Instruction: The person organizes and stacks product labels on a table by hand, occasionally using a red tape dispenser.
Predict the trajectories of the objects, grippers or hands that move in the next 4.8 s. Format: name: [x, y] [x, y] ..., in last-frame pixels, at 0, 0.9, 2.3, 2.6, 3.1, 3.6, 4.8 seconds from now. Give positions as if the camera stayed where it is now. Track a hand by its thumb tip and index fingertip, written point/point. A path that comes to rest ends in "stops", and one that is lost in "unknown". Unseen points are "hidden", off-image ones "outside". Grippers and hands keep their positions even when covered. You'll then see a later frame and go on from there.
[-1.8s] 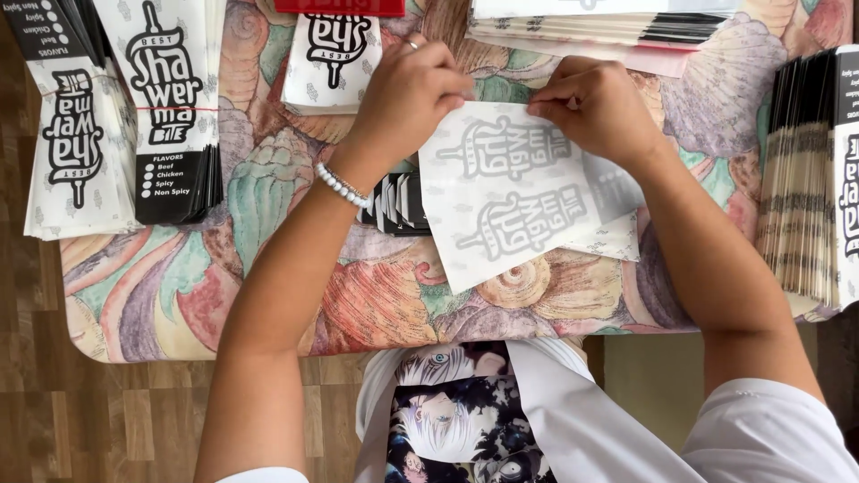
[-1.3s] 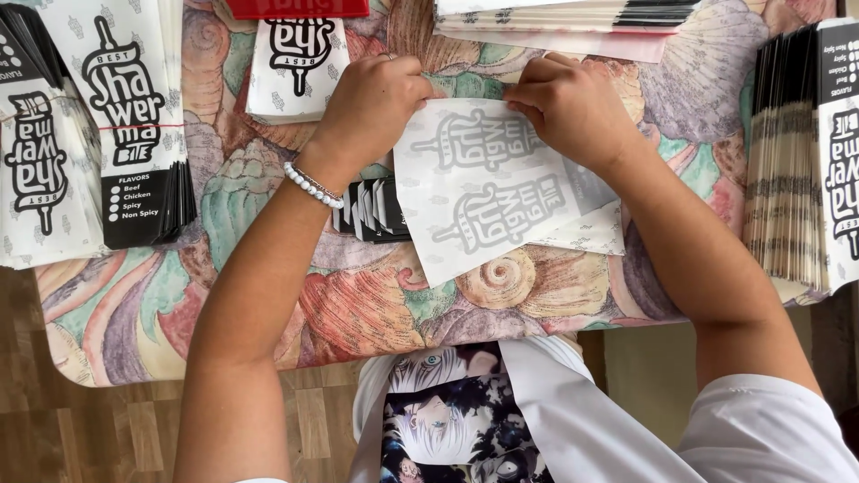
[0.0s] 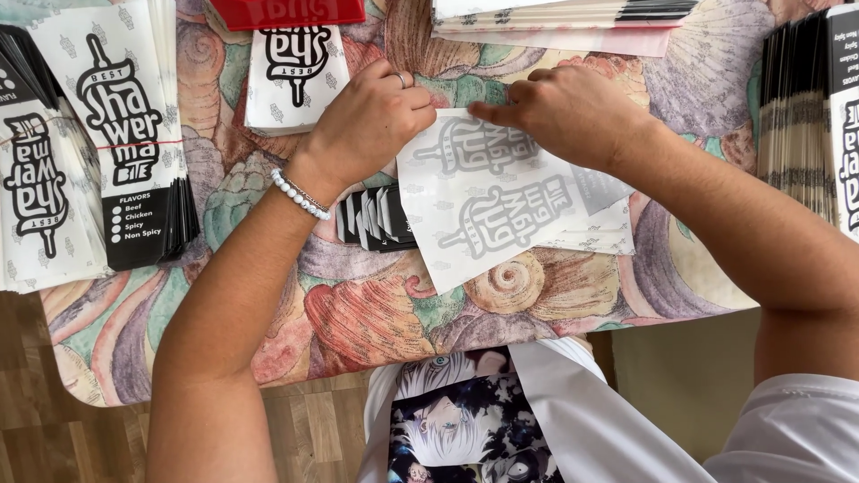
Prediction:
left hand: [414, 106]/[411, 127] [417, 134]/[445, 105] [432, 139]/[481, 109] [434, 140]/[481, 109] [440, 145]/[477, 109] [428, 125]/[455, 107] [532, 164]/[509, 114]
right hand: [537, 105]/[474, 105] [525, 110]/[477, 104] [598, 106]/[518, 105] [602, 112]/[564, 112] [622, 97]/[599, 92] [593, 138]/[575, 116] [662, 74]/[638, 58]

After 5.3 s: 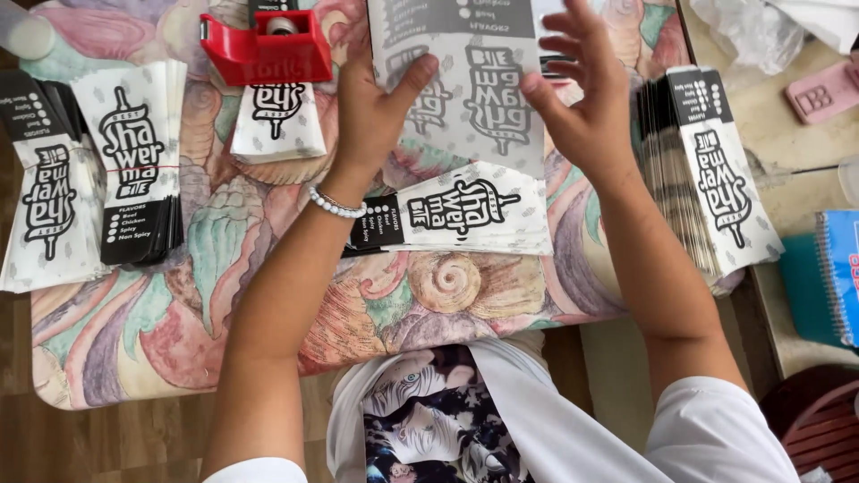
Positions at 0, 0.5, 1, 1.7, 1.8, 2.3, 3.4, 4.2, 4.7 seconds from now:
black-and-white shawarma wrapper sheet: [456, 78] [509, 66] [442, 133] [460, 128] [456, 131] [450, 133] [446, 135] [453, 135] [458, 135]
left hand: [432, 59]/[423, 39] [254, 78]/[316, 26] [359, 130]/[359, 121] [379, 174]/[384, 171] [381, 177]/[385, 176] [385, 181]/[385, 180] [378, 184]/[392, 182] [371, 178]/[376, 183] [368, 176]/[379, 176]
right hand: [521, 76]/outside [542, 7]/outside [423, 90]/[421, 94] [427, 192]/[425, 186] [426, 193]/[424, 186] [419, 166]/[417, 154] [437, 167]/[438, 169] [513, 154]/[489, 153] [513, 156]/[492, 153]

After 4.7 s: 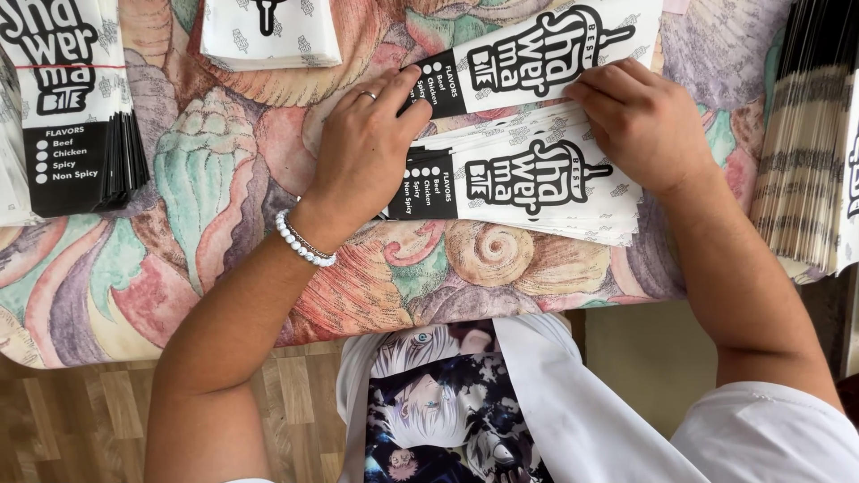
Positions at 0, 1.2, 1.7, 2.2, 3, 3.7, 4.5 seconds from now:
black-and-white shawarma wrapper sheet: [534, 59] [520, 61] [522, 64] [523, 62] [515, 58] [510, 54] [518, 56]
left hand: [402, 113]/[417, 113] [419, 127]/[443, 105] [414, 126]/[437, 122] [424, 122]/[442, 114] [417, 131]/[446, 112] [421, 116]/[446, 101] [409, 108]/[436, 100]
right hand: [599, 95]/[571, 89] [582, 98]/[538, 96] [607, 88]/[574, 90] [621, 82]/[594, 85] [528, 85]/[525, 83] [505, 95]/[488, 96] [554, 89]/[551, 90]

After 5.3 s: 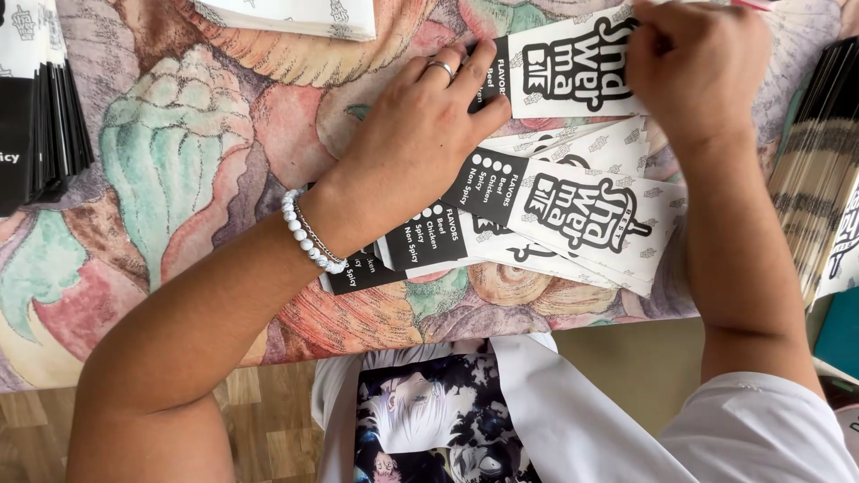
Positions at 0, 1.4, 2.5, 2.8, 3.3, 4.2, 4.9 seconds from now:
black-and-white shawarma wrapper sheet: [570, 64] [579, 77] [593, 80] [579, 88] [624, 79] [580, 172] [633, 146]
left hand: [465, 115]/[489, 106] [441, 110]/[474, 111] [444, 121]/[471, 115] [466, 124]/[467, 111] [473, 83]/[480, 68] [453, 162]/[420, 144] [481, 304]/[462, 241]
right hand: [671, 35]/[658, 74] [655, 79]/[610, 36] [734, 51]/outside [775, 45]/[740, 2] [709, 128]/[750, 23] [725, 108]/[741, 88] [826, 130]/[835, 125]

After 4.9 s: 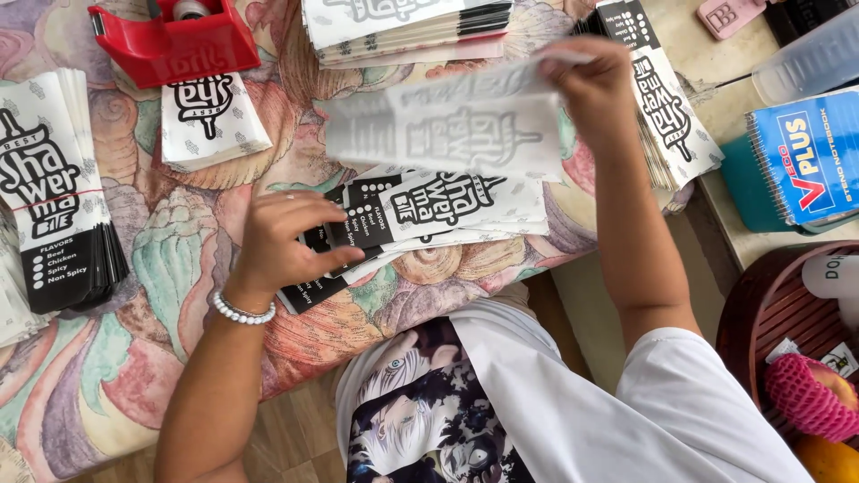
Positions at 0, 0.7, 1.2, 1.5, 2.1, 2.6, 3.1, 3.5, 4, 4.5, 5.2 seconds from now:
black-and-white shawarma wrapper sheet: [443, 127] [423, 188] hidden hidden hidden hidden hidden hidden hidden hidden hidden
stack of folded shawarma wrappers: [416, 215] [409, 206] [394, 210] [385, 198] [422, 56] [431, 50] [430, 58] [391, 64] [413, 63] [413, 59] [411, 106]
left hand: [367, 254]/[345, 221] [397, 260]/[372, 169] [382, 257]/[374, 167] [373, 230]/[388, 149] [438, 88]/[346, 10] [428, 84]/[376, 6] [421, 114]/[371, 55] [402, 104]/[354, 59] [410, 104]/[374, 90] [399, 95]/[374, 97] [384, 163]/[350, 62]
right hand: [540, 64]/[534, 58] [486, 242]/[471, 127] [395, 208]/[372, 133] [393, 188]/[347, 131] [442, 74]/[453, 12] [433, 94]/[432, 40] [438, 92]/[424, 53] [430, 101]/[408, 36] [435, 97]/[411, 75] [428, 89]/[405, 66] [409, 74]/[402, 82]

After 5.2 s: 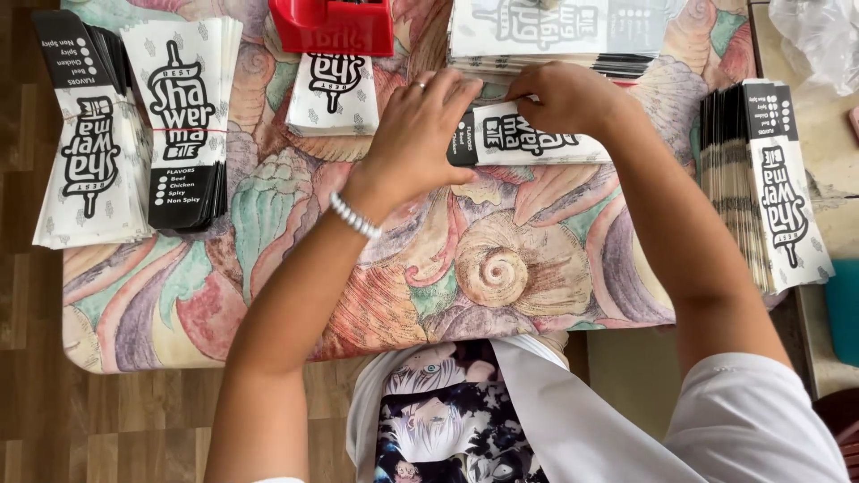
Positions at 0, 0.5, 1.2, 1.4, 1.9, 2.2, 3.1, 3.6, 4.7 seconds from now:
stack of folded shawarma wrappers: [517, 134] [509, 128] [528, 126] [522, 121] [493, 112] stops
small bunch of shawarma wrappers: hidden hidden [770, 167] [774, 171] [550, 172] [483, 200] [532, 137] [525, 135] [545, 164]
left hand: [475, 181]/[476, 81] [455, 167]/[451, 117] [458, 168]/[452, 115] [452, 156]/[445, 111] [461, 213]/[465, 110] [438, 200]/[440, 191] [430, 178]/[428, 164] [424, 178]/[411, 156] [431, 182]/[441, 175]
right hand: [525, 104]/[514, 108] [531, 167]/[499, 78] [749, 205]/[766, 195] [769, 204]/[773, 247] [587, 188]/[614, 169] [521, 199]/[518, 182] [635, 103]/[645, 110] [626, 121]/[654, 97] [637, 148]/[652, 133]

